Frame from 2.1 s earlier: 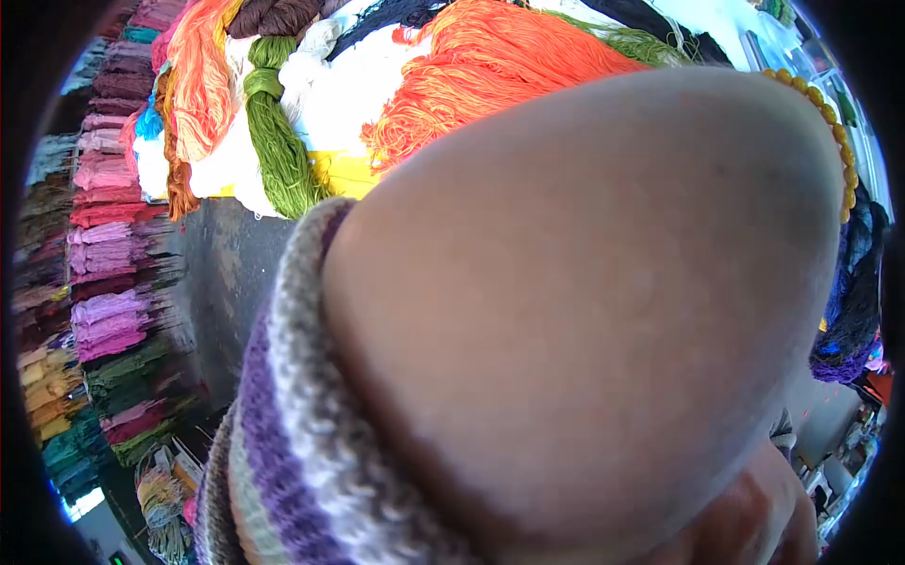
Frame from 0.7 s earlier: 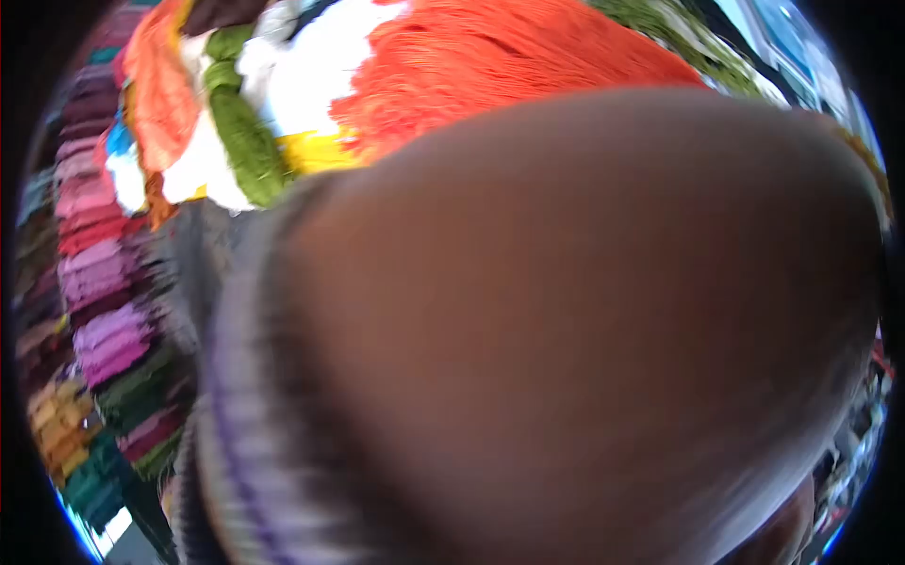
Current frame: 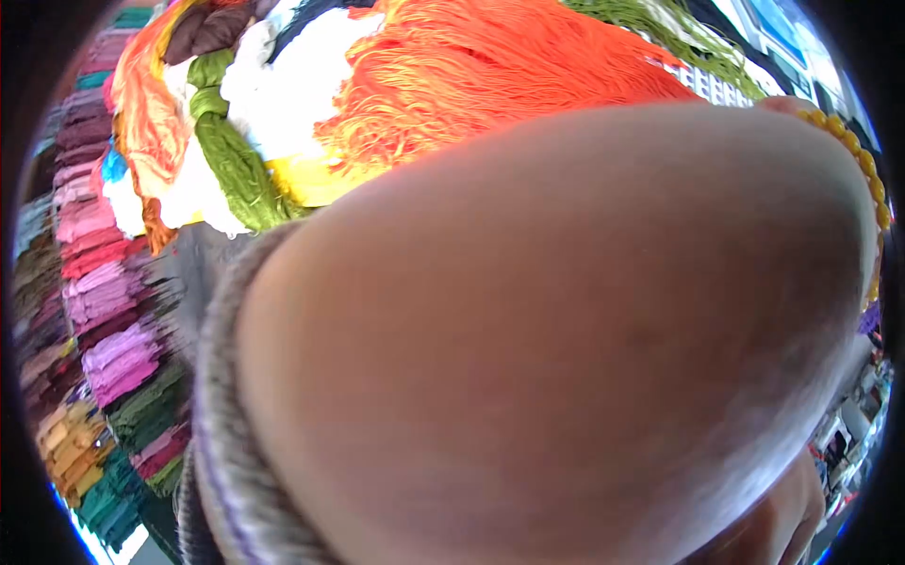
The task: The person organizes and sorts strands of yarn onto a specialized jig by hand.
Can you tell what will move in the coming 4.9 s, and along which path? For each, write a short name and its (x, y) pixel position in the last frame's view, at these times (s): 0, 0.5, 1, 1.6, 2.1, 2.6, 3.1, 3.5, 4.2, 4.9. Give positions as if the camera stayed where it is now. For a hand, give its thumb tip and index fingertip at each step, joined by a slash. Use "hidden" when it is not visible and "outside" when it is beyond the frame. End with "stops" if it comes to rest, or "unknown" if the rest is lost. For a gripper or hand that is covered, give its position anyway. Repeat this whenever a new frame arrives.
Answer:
large orange yarn bundle: (481, 71) (521, 46) (568, 67) (558, 68) (552, 67) (547, 63) (542, 64) (541, 63) (545, 60) (547, 57)
left hand: (720, 249)/(715, 226) (723, 118)/(722, 128) (694, 120)/(719, 127) (690, 145)/(695, 130) (699, 158)/(688, 111) (687, 158)/(679, 106) (685, 164)/(663, 90) (691, 165)/(653, 78) (660, 149)/(692, 143) (678, 127)/(703, 123)
right hand: (624, 520)/(538, 486) (719, 253)/(693, 247) (695, 176)/(695, 158) (703, 188)/(688, 182) (702, 182)/(691, 172) (692, 181)/(688, 170) (683, 182)/(681, 178) (676, 183)/(679, 174) (791, 181)/(754, 136) (689, 169)/(672, 149)

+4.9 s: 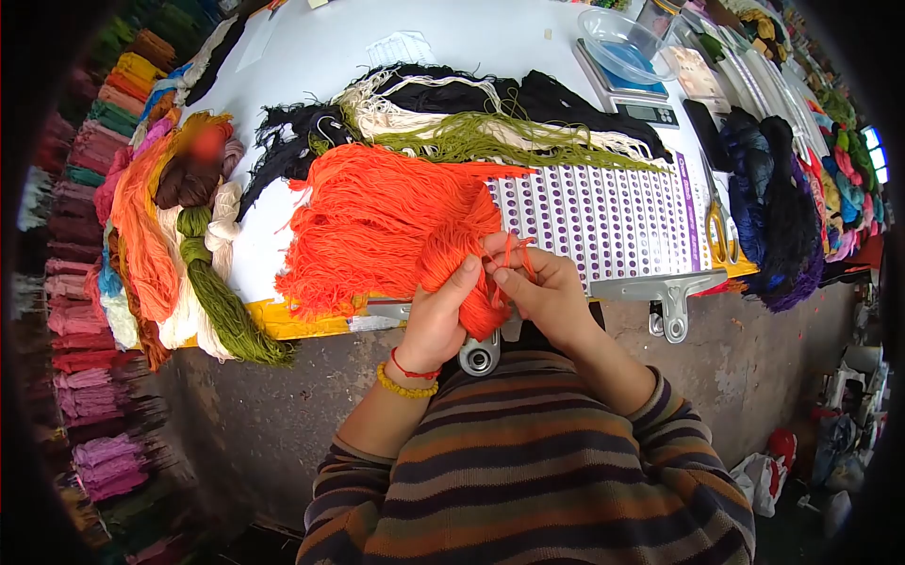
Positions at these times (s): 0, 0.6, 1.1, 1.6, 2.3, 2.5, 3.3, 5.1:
large orange yarn bundle: (396, 230) (397, 231) (401, 231) (400, 230) (401, 232) (401, 231) (400, 232) (279, 244)
left hand: (467, 255)/(501, 236) (452, 250)/(493, 244) (476, 256)/(502, 241) (478, 257)/(488, 255) (495, 270)/(496, 255) (495, 271)/(501, 259) (492, 267)/(494, 258) (132, 180)/(142, 181)
right hand: (498, 272)/(487, 262) (544, 260)/(520, 261) (498, 278)/(494, 273) (508, 273)/(504, 276) (508, 278)/(508, 278) (512, 269)/(508, 276) (514, 265)/(508, 276) (830, 188)/(825, 183)

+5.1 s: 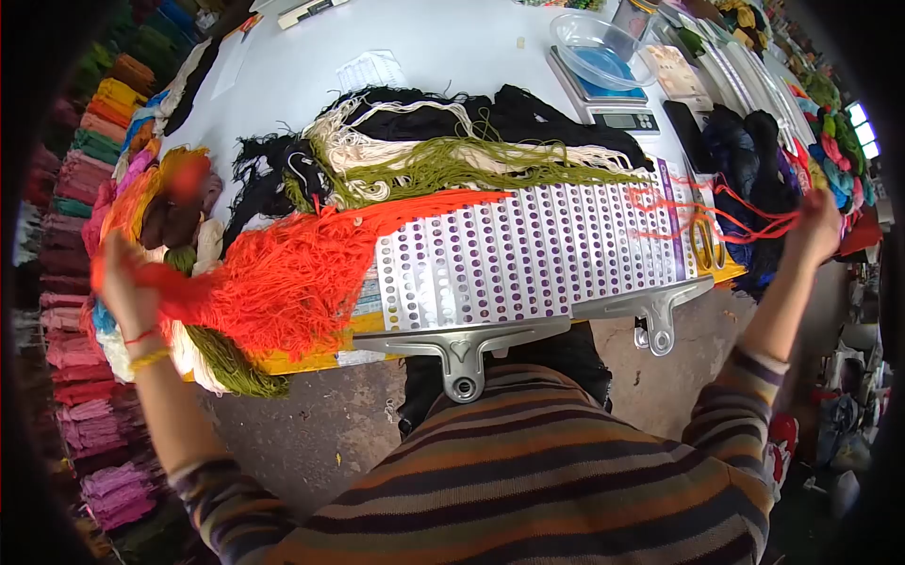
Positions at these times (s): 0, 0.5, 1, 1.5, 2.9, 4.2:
large orange yarn bundle: (262, 285) (367, 240) (368, 232) (364, 234) (351, 238) (351, 287)
small bunch of orange yarn strands: (728, 215) (646, 198) (646, 197) (647, 201) (584, 185) hidden
left hand: (113, 235)/(123, 235) (517, 194)/(523, 206) (530, 198)/(535, 199) (528, 198)/(527, 204) (424, 195)/(420, 207) (423, 268)/(469, 258)
right hand: (820, 190)/(814, 185) (542, 200)/(540, 196) (545, 206)/(548, 198) (536, 196)/(543, 185) (529, 215)/(543, 184) (487, 292)/(481, 291)

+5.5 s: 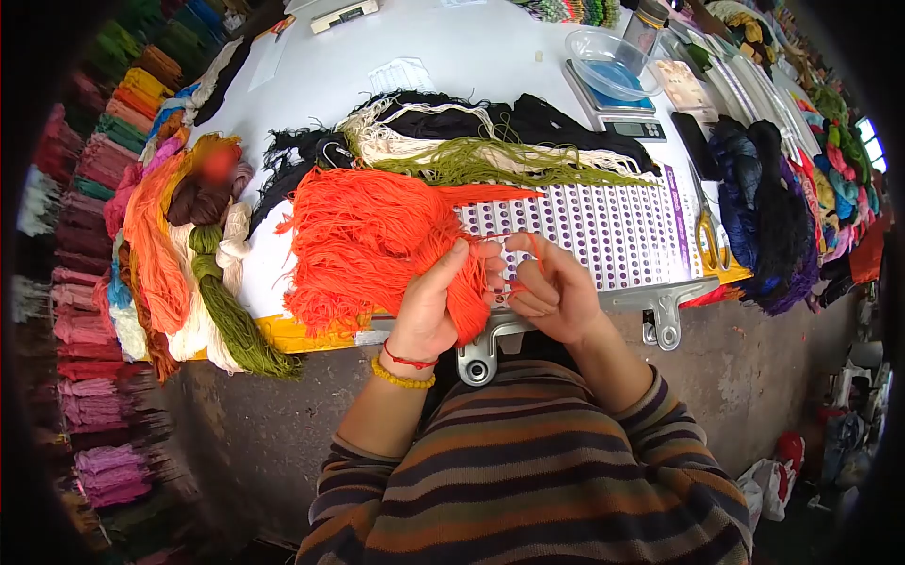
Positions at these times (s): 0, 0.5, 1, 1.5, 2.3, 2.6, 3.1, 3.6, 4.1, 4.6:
large orange yarn bundle: (385, 246) (382, 246) (384, 246) (383, 246) (384, 246) (383, 247) (383, 246) (383, 246) (388, 242) (331, 236)
small bunch of orange yarn strands: hidden hidden hidden hidden hidden hidden hidden hidden (500, 243) (585, 189)
left hand: (456, 246)/(488, 248) (456, 249)/(493, 247) (465, 249)/(500, 247) (489, 277)/(485, 240) (483, 270)/(477, 240) (478, 268)/(475, 242) (480, 266)/(477, 245) (469, 262)/(471, 241) (455, 263)/(470, 271) (229, 204)/(241, 203)
right hand: (548, 242)/(518, 252) (490, 285)/(486, 285) (492, 281)/(487, 277) (496, 281)/(496, 282) (498, 277)/(499, 279) (518, 262)/(517, 264) (491, 284)/(496, 288) (502, 271)/(499, 275) (516, 233)/(528, 231) (676, 170)/(676, 176)

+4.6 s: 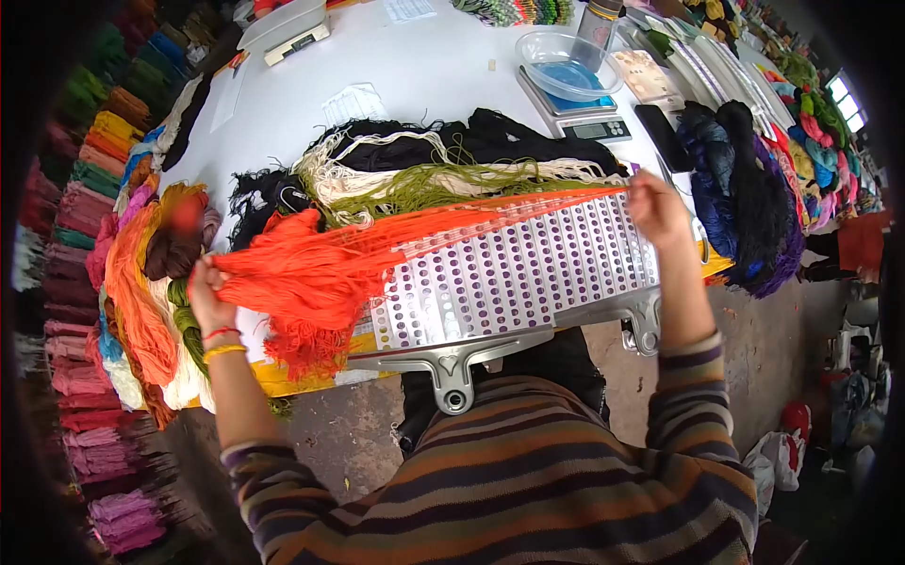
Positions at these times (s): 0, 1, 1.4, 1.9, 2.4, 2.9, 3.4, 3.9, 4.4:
large orange yarn bundle: (300, 280) (359, 251) (360, 243) (368, 242) (364, 249) (364, 250) (334, 254) (234, 281) (314, 327)
small bunch of orange yarn strands: (544, 206) (629, 185) (631, 185) (634, 192) (628, 198) (627, 201) (478, 219) (450, 223) hidden
left hand: (198, 260)/(209, 258) (508, 205)/(513, 218) (519, 209)/(523, 207) (522, 213)/(528, 216) (496, 214)/(494, 212) (515, 207)/(526, 210) (369, 242)/(364, 250) (89, 267)/(90, 271) (353, 232)/(428, 226)
right hand: (641, 172)/(641, 178) (530, 210)/(530, 210) (533, 216)/(536, 209) (531, 206)/(530, 200) (529, 217)/(535, 207) (541, 210)/(543, 206) (521, 229)/(531, 198) (519, 230)/(527, 201) (502, 246)/(500, 239)

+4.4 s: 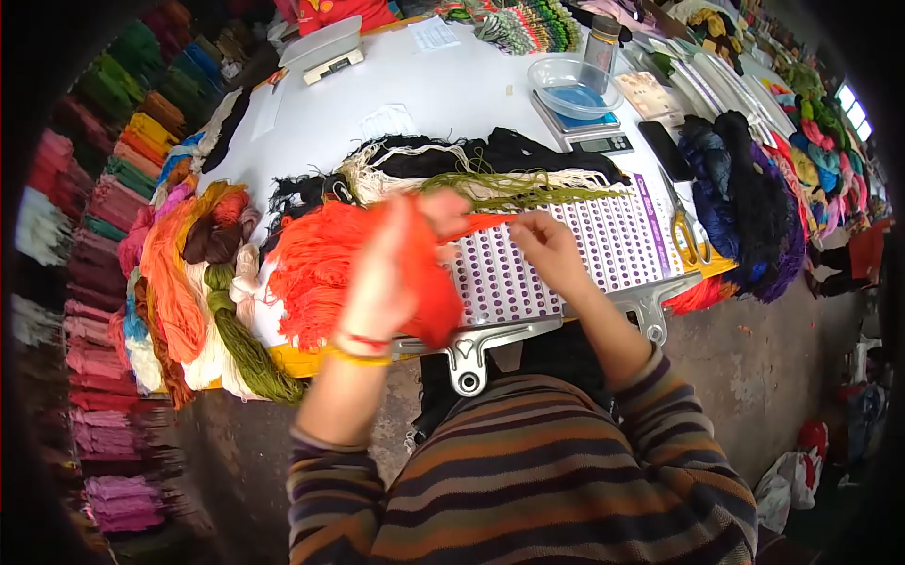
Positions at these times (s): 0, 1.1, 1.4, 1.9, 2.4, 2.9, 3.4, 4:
large orange yarn bundle: (353, 268) (356, 308) (354, 307) (385, 294) (445, 278) (443, 285) (392, 297) (373, 291)
left hand: (394, 194)/(450, 197) (437, 325)/(476, 304) (428, 323)/(472, 307) (476, 303)/(490, 304) (508, 272)/(532, 280) (530, 292)/(553, 278) (482, 314)/(508, 296) (458, 314)/(478, 297)
right hand: (512, 232)/(512, 228) (459, 337)/(449, 331) (463, 332)/(455, 333) (519, 306)/(512, 305) (625, 269)/(603, 258) (546, 306)/(533, 301) (501, 327)/(492, 323) (488, 327)/(485, 328)

